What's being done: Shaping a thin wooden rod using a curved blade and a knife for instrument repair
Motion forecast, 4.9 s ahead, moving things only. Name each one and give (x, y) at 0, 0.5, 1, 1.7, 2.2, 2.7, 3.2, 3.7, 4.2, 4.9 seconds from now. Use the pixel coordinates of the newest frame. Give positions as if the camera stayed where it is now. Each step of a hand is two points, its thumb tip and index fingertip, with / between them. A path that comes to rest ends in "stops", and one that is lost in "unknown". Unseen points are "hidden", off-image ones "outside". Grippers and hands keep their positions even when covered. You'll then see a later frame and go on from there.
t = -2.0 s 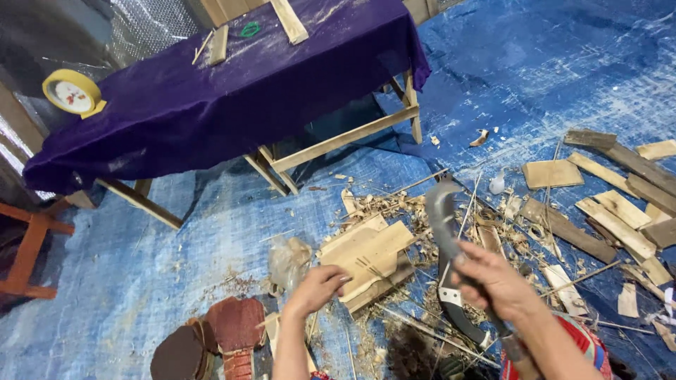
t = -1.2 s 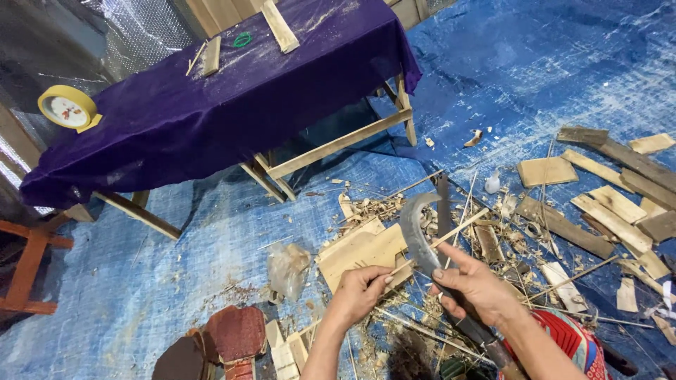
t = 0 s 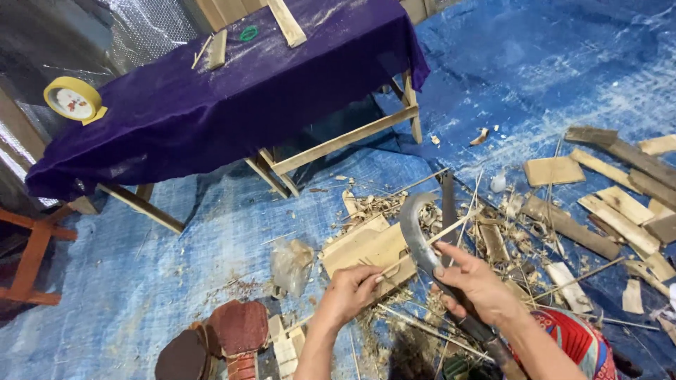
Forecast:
curved hooked blade: (428, 262) (421, 267) (421, 266) (407, 280) (415, 272) (418, 268) (406, 279) (403, 282) (462, 247) (443, 255)
thin wooden rod: (378, 275) (367, 279) (369, 278) (393, 275) (362, 278) (360, 278) (364, 277) (368, 277) (345, 282) (367, 284)
left hand: (377, 280)/(385, 272) (367, 278)/(376, 270) (370, 277)/(378, 270) (388, 278)/(394, 277) (364, 279)/(373, 280) (362, 277)/(369, 271) (368, 277)/(375, 273) (373, 277)/(379, 271) (351, 282)/(359, 278) (362, 284)/(375, 281)
right hand: (436, 274)/(435, 243) (427, 282)/(427, 255) (431, 284)/(430, 263) (417, 294)/(412, 275) (423, 290)/(414, 271) (425, 285)/(422, 267) (414, 296)/(407, 284) (411, 298)/(404, 283) (465, 255)/(456, 252) (444, 265)/(436, 253)

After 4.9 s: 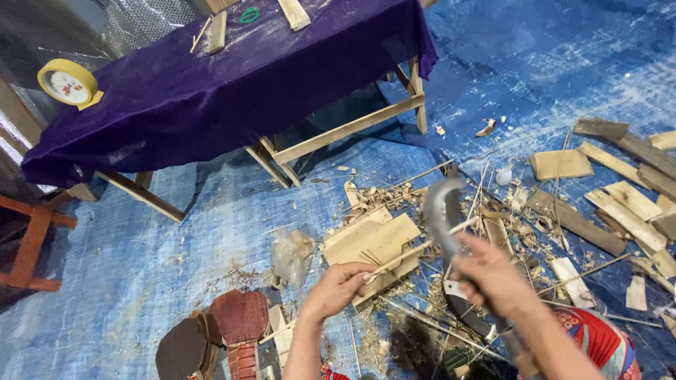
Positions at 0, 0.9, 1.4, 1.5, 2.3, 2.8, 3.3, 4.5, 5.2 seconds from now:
curved hooked blade: (449, 248) (428, 272) (461, 271) (461, 272) (432, 268) (415, 280) (480, 238) (431, 271) (476, 238)
thin wooden rod: (370, 277) (353, 237) (447, 197) (446, 197) (437, 203) (481, 216) (443, 238) (476, 222) (431, 243)
left hand: (365, 277)/(379, 273) (410, 266)/(409, 258) (438, 280)/(443, 271) (440, 285)/(443, 265) (383, 257)/(389, 258) (399, 269)/(400, 276) (354, 276)/(361, 278) (387, 267)/(398, 262) (339, 277)/(350, 276)
right hand: (450, 258)/(441, 246) (425, 287)/(433, 293) (455, 260)/(452, 275) (454, 259)/(450, 274) (438, 285)/(435, 283) (423, 298)/(416, 256) (482, 256)/(474, 220) (438, 290)/(434, 246) (477, 272)/(474, 227)

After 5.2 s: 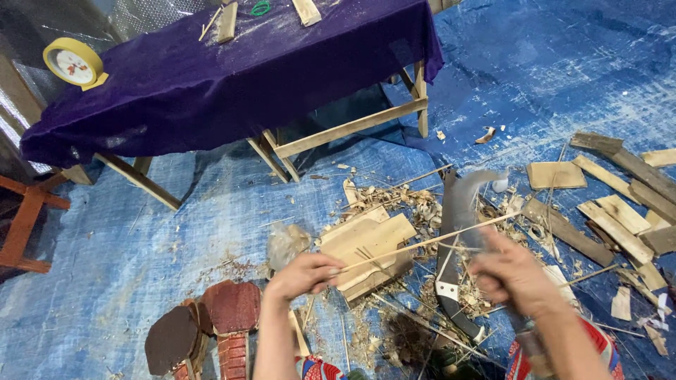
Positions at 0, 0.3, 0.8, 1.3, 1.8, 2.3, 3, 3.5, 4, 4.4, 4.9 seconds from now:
curved hooked blade: (472, 239) (462, 246) (407, 274) (490, 238) (441, 254) (409, 275) (519, 232) (411, 276) (523, 228) (410, 270) (406, 276)
thin wooden rod: (428, 242) (398, 228) (466, 222) (414, 242) (411, 226) (473, 223) (396, 223) (473, 223) (392, 221) (452, 210) (479, 219)
left hand: (336, 270)/(347, 270) (342, 255)/(352, 256) (385, 264)/(392, 264) (324, 272)/(335, 266) (350, 257)/(361, 259) (386, 267)/(391, 273) (321, 268)/(333, 268) (390, 267)/(390, 275) (312, 269)/(325, 265) (377, 259)/(388, 255) (384, 267)/(395, 268)
right hand: (471, 271)/(470, 228) (462, 265)/(458, 232) (414, 297)/(411, 253) (493, 257)/(489, 219) (439, 272)/(432, 236) (414, 294)/(409, 254) (520, 252)/(517, 214) (416, 297)/(411, 251) (527, 244)/(530, 201) (416, 290)/(418, 250) (419, 297)/(413, 255)

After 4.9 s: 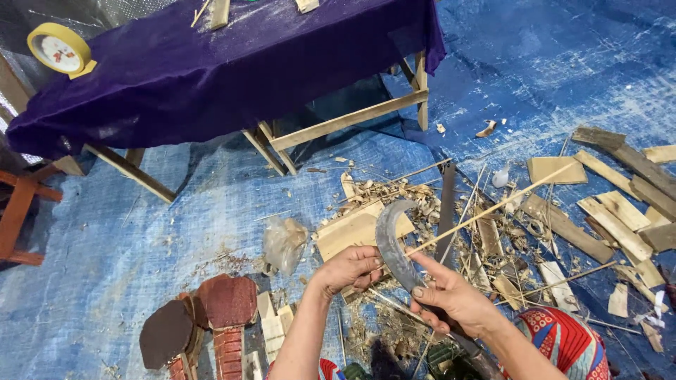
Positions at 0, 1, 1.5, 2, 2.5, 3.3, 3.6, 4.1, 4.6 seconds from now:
curved hooked blade: (404, 272) (399, 277) (483, 233) (448, 247) (467, 237) (407, 267) (457, 240) (500, 229) (403, 273)
thin wooden rod: (478, 215) (461, 222) (395, 243) (430, 238) (398, 230) (455, 222) (440, 229) (397, 240) (458, 209)
left hand: (381, 263)/(392, 264) (376, 262)/(378, 270) (324, 268)/(339, 265) (344, 267)/(360, 264) (333, 267)/(344, 265) (373, 262)/(385, 258) (356, 265)/(370, 260) (318, 270)/(333, 271) (386, 257)/(389, 262)
right hand: (416, 294)/(410, 252) (402, 298)/(400, 254) (482, 250)/(482, 211) (450, 263)/(445, 227) (465, 253)/(466, 216) (414, 286)/(412, 248) (456, 255)/(453, 221) (498, 242)/(497, 208) (407, 292)/(409, 249)

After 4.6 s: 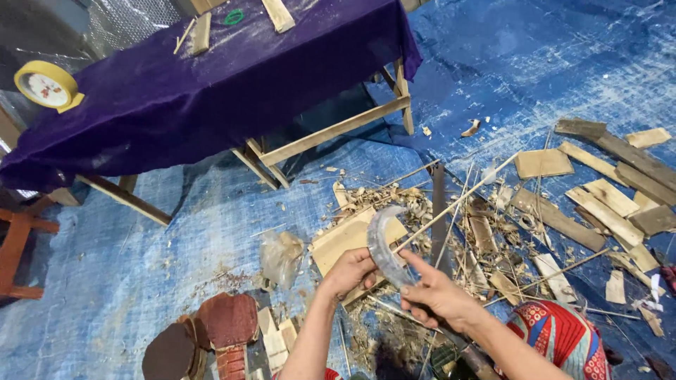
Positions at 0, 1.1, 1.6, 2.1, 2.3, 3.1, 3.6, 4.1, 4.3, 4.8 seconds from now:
curved hooked blade: (397, 277) (486, 230) (396, 274) (401, 270) (411, 264) (394, 276) (494, 226) (394, 279) (405, 268) (496, 225)
thin wooden rod: (448, 209) (381, 234) (449, 205) (457, 211) (467, 215) (451, 211) (383, 242) (449, 215) (450, 215) (385, 236)
left hand: (381, 262)/(384, 266) (314, 274)/(323, 280) (385, 264)/(389, 268) (389, 266)/(391, 275) (390, 272)/(400, 269) (382, 267)/(388, 272) (305, 284)/(318, 280) (383, 267)/(382, 277) (376, 269)/(387, 266) (312, 282)/(323, 276)
right hand: (401, 295)/(402, 252) (484, 246)/(479, 208) (403, 296)/(403, 249) (409, 292)/(407, 256) (415, 281)/(405, 268) (397, 296)/(397, 250) (496, 242)/(497, 206) (397, 298)/(397, 254) (408, 285)/(406, 247) (498, 242)/(501, 205)

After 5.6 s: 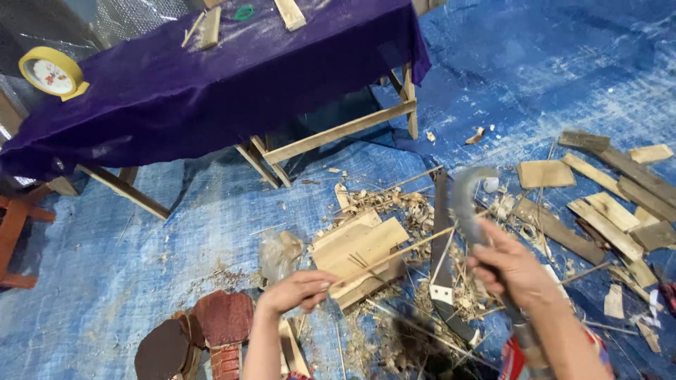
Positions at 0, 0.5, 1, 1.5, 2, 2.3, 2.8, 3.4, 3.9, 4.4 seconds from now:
curved hooked blade: (473, 234) (457, 236) (405, 256) (391, 260) (390, 264) (402, 278) (393, 296) (398, 302) (413, 293) (425, 292)
thin wooden rod: (412, 247) (319, 164) (280, 189) (331, 243) (330, 266) (329, 285) (329, 304) (308, 326) (310, 327) (420, 279)
left hand: (326, 285)/(342, 281) (313, 233)/(316, 228) (325, 223)/(322, 218) (366, 243)/(362, 239) (357, 255)/(354, 250) (365, 271)/(363, 267) (362, 293)/(361, 286) (358, 303)/(359, 297) (354, 306)/(356, 299) (380, 319)/(379, 305)
right hand: (473, 253)/(466, 216) (461, 243)/(466, 226) (411, 268)/(401, 240) (397, 272)/(384, 244) (393, 284)/(387, 237) (406, 302)/(396, 253) (400, 328)/(397, 270) (401, 330)/(395, 269) (420, 321)/(408, 264) (431, 315)/(415, 275)

